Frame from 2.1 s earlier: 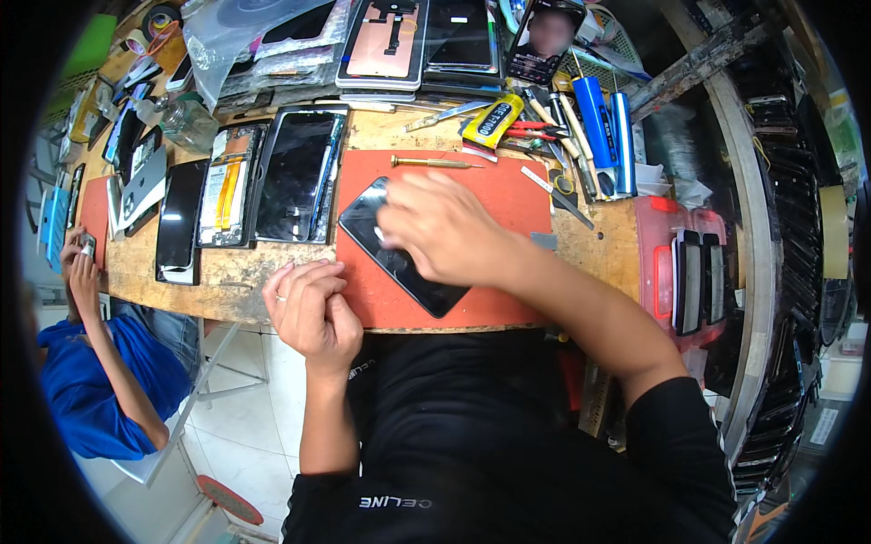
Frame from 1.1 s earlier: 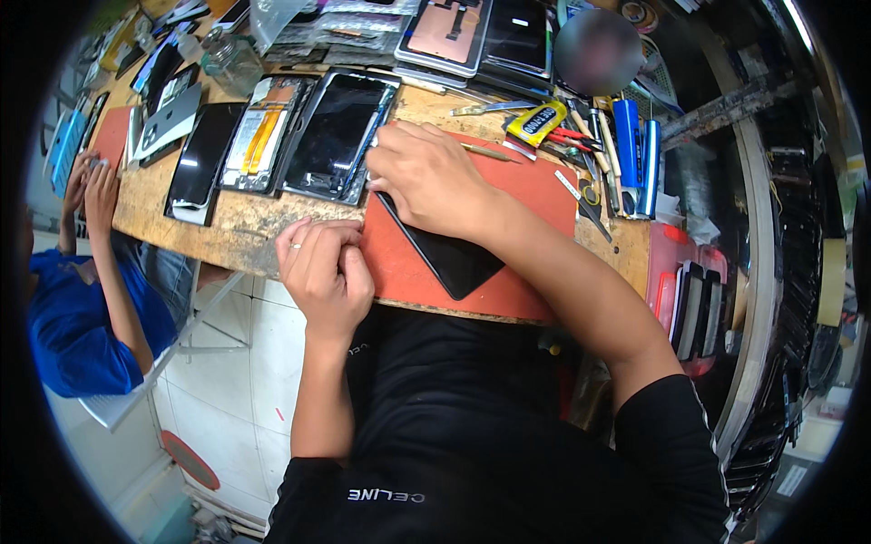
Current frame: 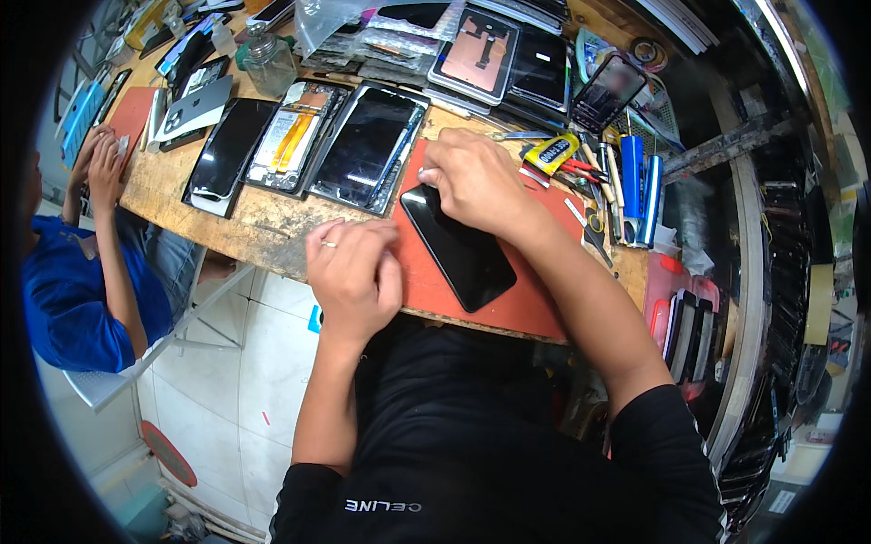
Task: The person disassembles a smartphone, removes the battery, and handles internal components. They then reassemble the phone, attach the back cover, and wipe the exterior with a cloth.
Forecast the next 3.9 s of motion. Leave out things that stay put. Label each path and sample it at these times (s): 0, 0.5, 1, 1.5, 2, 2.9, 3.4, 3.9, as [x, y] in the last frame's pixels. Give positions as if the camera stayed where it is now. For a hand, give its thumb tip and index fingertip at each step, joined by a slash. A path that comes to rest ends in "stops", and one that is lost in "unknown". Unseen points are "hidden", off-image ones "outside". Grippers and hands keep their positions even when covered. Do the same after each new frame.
small white cloth wad: [423, 174] [477, 218] [460, 312] [447, 238] [437, 175] [458, 304] hidden hidden
left hand: [385, 252]/[393, 239] [395, 268]/[419, 236] [391, 273]/[417, 238] [366, 267]/[379, 259] [415, 281]/[429, 269] [392, 284]/[410, 273] [361, 275]/[373, 279] [367, 273]/[380, 275]
right hand: [425, 176]/[432, 169] [480, 223]/[491, 224] [457, 315]/[469, 329] [411, 216]/[415, 208] [440, 166]/[456, 174] [459, 315]/[467, 313] [423, 251]/[422, 242] [751, 371]/[766, 370]

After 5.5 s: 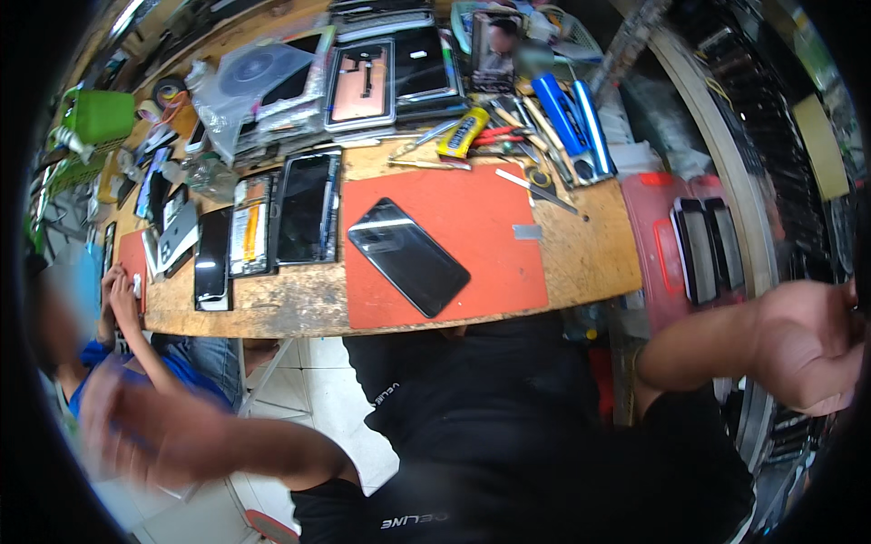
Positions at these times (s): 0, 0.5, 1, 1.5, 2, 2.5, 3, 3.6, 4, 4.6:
black smartphone: [410, 257] [410, 257] [410, 257] [410, 257] [410, 257] [410, 257] [405, 222] [420, 241] [352, 228] [434, 250]
yellow rubber band: hidden hidden hidden hidden hidden hidden [460, 254] [435, 228] [398, 213] [438, 246]
left hand: [115, 349]/[114, 350] [180, 211]/[175, 199] [189, 204]/[181, 181] [200, 208]/[188, 174] [199, 208]/[184, 163] [332, 305]/[328, 220] [415, 245]/[396, 210] [418, 251]/[409, 240] [338, 192]/[331, 184] [435, 252]/[419, 231]

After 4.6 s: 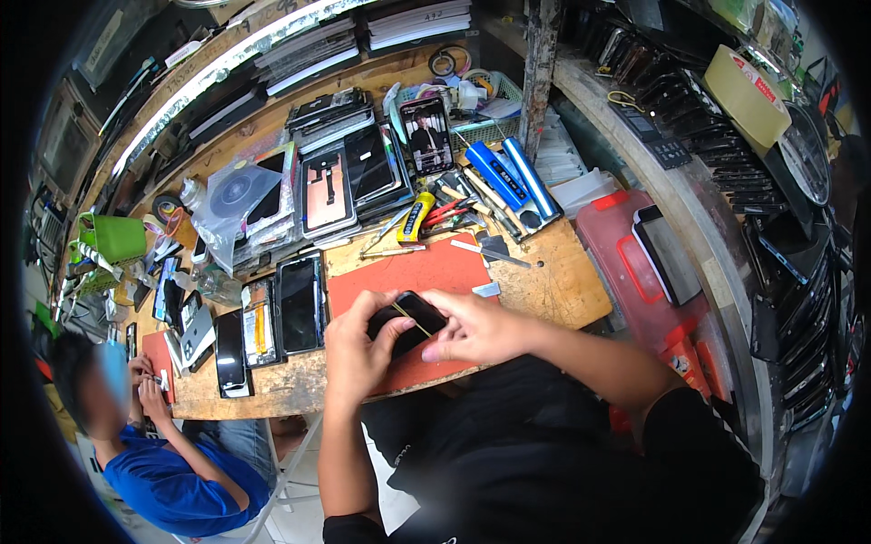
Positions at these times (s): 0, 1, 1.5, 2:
yellow rubber band: [411, 320] [436, 323] stops
left hand: [410, 325]/[393, 310] [389, 343]/[380, 336] [400, 337]/[394, 333] [400, 338]/[394, 333]
right hand: [420, 339]/[414, 308] [452, 240]/[454, 234] [462, 217]/[461, 214] [479, 209]/[473, 204]

